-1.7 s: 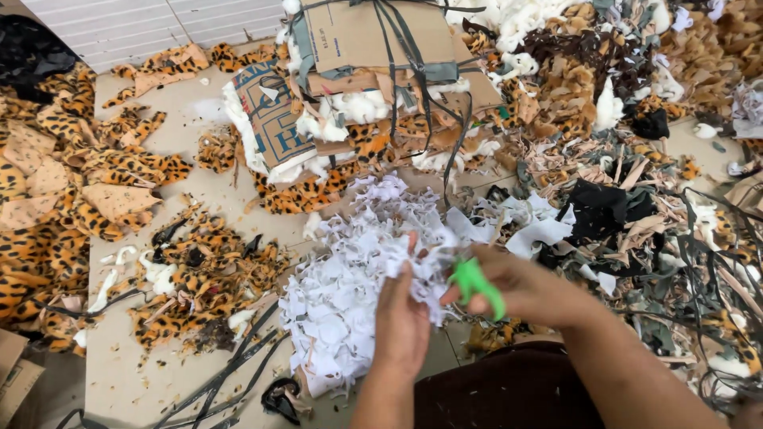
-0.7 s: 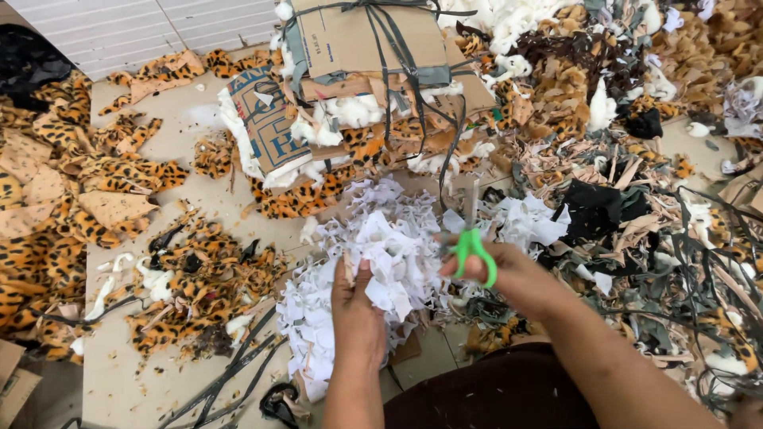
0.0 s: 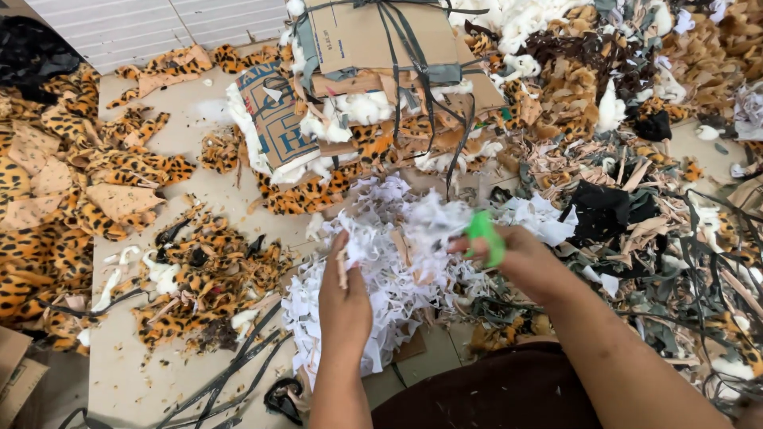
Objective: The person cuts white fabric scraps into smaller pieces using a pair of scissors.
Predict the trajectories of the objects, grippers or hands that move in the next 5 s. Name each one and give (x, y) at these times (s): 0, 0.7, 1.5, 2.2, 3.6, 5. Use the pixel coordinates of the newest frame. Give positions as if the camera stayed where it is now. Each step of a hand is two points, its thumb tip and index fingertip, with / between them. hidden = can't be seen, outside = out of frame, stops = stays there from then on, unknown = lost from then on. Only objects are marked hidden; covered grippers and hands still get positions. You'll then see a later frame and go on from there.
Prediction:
green-handled scissors: (482, 226) (494, 221) (577, 194) (534, 207) (439, 294) (576, 197)
bunch of white fabric scraps: (423, 226) (435, 252) (369, 269) (420, 275) (409, 276) (384, 264)
left hand: (355, 266)/(343, 230) (431, 268)/(413, 233) (375, 269)/(377, 249) (419, 274)/(425, 275) (422, 288)/(408, 275) (376, 278)/(370, 237)
right hand: (464, 249)/(452, 250) (510, 246)/(465, 258) (571, 196)/(551, 215) (541, 222)/(517, 243) (456, 315)/(439, 334) (550, 205)/(547, 218)

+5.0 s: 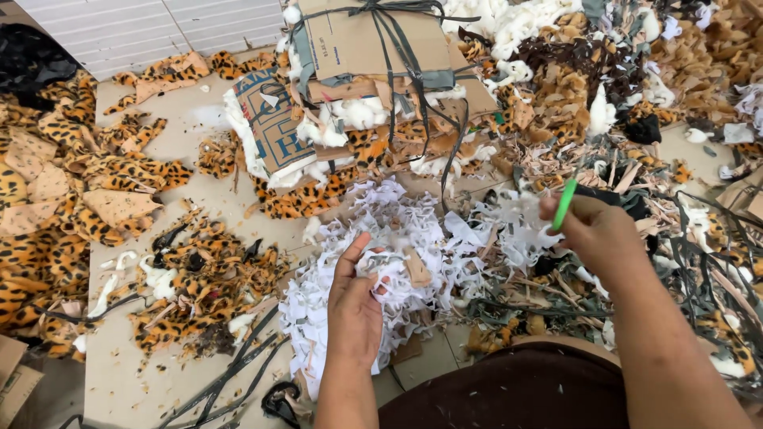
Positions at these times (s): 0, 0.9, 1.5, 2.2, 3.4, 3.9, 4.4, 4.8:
green-handled scissors: (566, 197) (517, 207) (472, 237) (445, 310) (431, 296) (455, 255) (556, 198) (442, 276)
bunch of white fabric scraps: (379, 265) (388, 272) (408, 261) (407, 275) (414, 281) (420, 270) (370, 262) (412, 262)
left hand: (372, 278)/(366, 238) (395, 279)/(400, 255) (380, 262)/(398, 268) (399, 281)/(409, 254) (399, 293)/(414, 294) (418, 268)/(425, 255) (369, 278)/(366, 236) (408, 280)/(403, 240)
right hand: (541, 204)/(539, 218) (521, 222)/(493, 234) (455, 261)/(451, 267) (454, 341)/(456, 343) (433, 324)/(435, 336) (464, 280)/(418, 256) (525, 215)/(524, 216) (453, 307)/(421, 303)

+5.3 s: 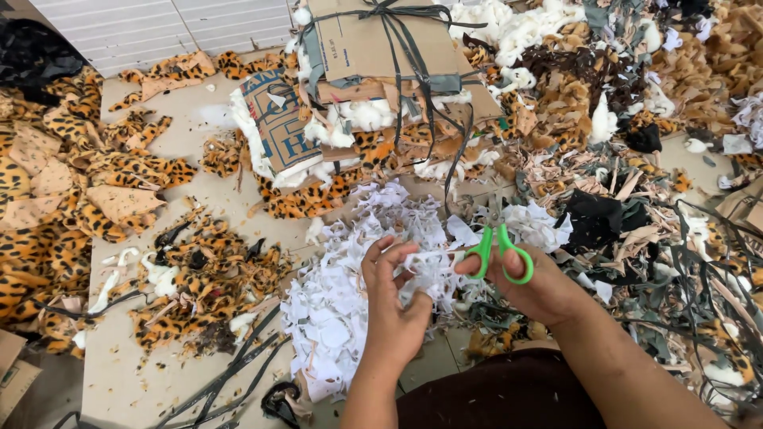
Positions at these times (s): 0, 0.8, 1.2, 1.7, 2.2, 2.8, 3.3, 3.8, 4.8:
green-handled scissors: (496, 236) (527, 217) (455, 270) (489, 254) (476, 258) (444, 294) (436, 289) (457, 266) (443, 308)
bunch of white fabric scraps: (427, 265) (386, 263) (400, 264) (400, 289) (402, 271) (417, 282) (419, 286) (418, 273) (390, 269)
left hand: (421, 297)/(418, 251) (381, 263)/(383, 247) (368, 263)/(367, 248) (339, 264)/(346, 257) (396, 276)/(395, 273) (422, 289)/(415, 278) (408, 295)/(412, 284) (413, 270)/(426, 267) (388, 273)/(385, 267)
right hand: (511, 258)/(463, 268) (520, 234)/(498, 246) (454, 303)/(434, 303) (488, 283)/(472, 292) (465, 284)/(466, 280) (465, 314)/(440, 338) (438, 313)/(444, 321) (475, 283)/(429, 301) (451, 323)/(445, 346)

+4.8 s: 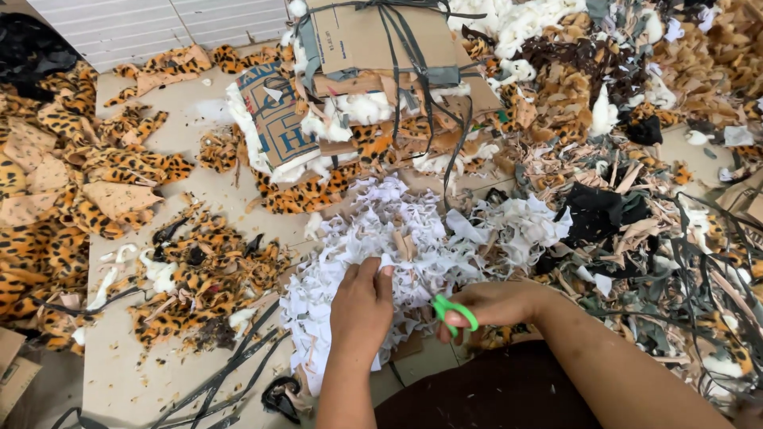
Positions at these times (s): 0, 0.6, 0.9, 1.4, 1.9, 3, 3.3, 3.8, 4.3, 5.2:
green-handled scissors: (441, 304) (433, 284) (458, 243) (556, 198) (467, 221) (518, 209) (513, 202) (436, 297) (438, 288) (448, 259)
bunch of white fabric scraps: (387, 265) (421, 274) (401, 257) (404, 247) (412, 247) (452, 250) (420, 246) (396, 259) (393, 261) (391, 270)
left hand: (386, 269)/(383, 263) (420, 281)/(429, 287) (406, 268)/(403, 270) (410, 294)/(424, 254) (396, 260)/(391, 241) (478, 285)/(413, 223) (408, 269)/(394, 261) (389, 253)/(395, 235) (390, 255)/(397, 243) (387, 270)/(401, 262)
right hand: (449, 318)/(443, 341) (435, 318)/(439, 322) (464, 272)/(433, 240) (532, 210)/(537, 210) (474, 236)/(444, 255) (513, 245)/(491, 226) (490, 222)/(481, 224) (453, 319)/(434, 342) (458, 296)/(433, 337) (440, 278)/(435, 280)

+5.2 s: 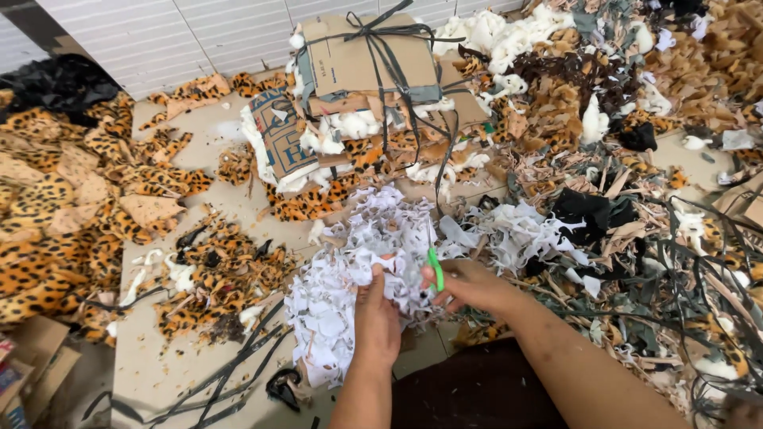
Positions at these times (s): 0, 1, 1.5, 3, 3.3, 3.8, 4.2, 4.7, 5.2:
green-handled scissors: (433, 257) (594, 377) (608, 401) (422, 341) (422, 345) (420, 333) (452, 295) (543, 246) (593, 251)
bunch of white fabric scraps: (381, 268) (470, 382) (434, 331) (396, 326) (403, 320) (399, 317) (378, 310) (377, 257) (519, 230)
left hand: (377, 268)/(391, 261) (467, 382)/(439, 354) (438, 351)/(424, 336) (395, 331)/(414, 328) (397, 320)/(416, 325) (396, 320)/(423, 355) (347, 309)/(373, 302) (384, 262)/(383, 290) (510, 251)/(489, 249)
right hand: (422, 274)/(424, 279) (568, 414)/(554, 364) outside/(572, 395) (416, 355)/(403, 319) (421, 376)/(409, 360) (412, 344)/(409, 360) (438, 316)/(433, 331) (523, 243)/(506, 259) (589, 246)/(542, 247)

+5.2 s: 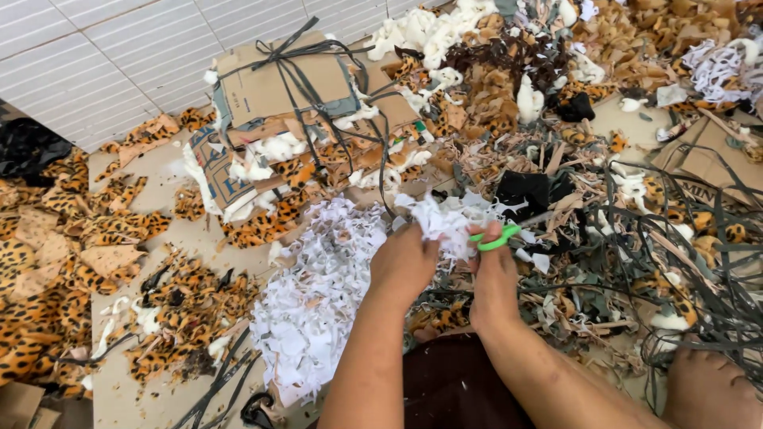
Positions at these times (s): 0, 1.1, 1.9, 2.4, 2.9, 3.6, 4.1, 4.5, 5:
green-handled scissors: (509, 231) (439, 244) (358, 284) (360, 299) (357, 298) (369, 279) (440, 228) (427, 233) (405, 256)
bunch of white fabric scraps: (444, 222) (331, 239) (324, 270) (344, 271) (332, 277) (341, 289) (244, 295) (386, 281) (331, 283)
left hand: (438, 242)/(425, 244) (297, 231)/(299, 223) (310, 268)/(321, 259) (348, 288)/(362, 288) (343, 307)/(347, 296) (329, 299)/(337, 293) (251, 307)/(253, 290) (387, 321)/(367, 273) (329, 290)/(328, 286)
right hand: (501, 228)/(467, 234) (424, 245)/(408, 260) (361, 295)/(350, 322) (349, 316)/(354, 334) (349, 317)/(365, 332) (363, 293)/(356, 311) (456, 218)/(417, 241) (443, 229)/(407, 256) (385, 257)/(397, 273)

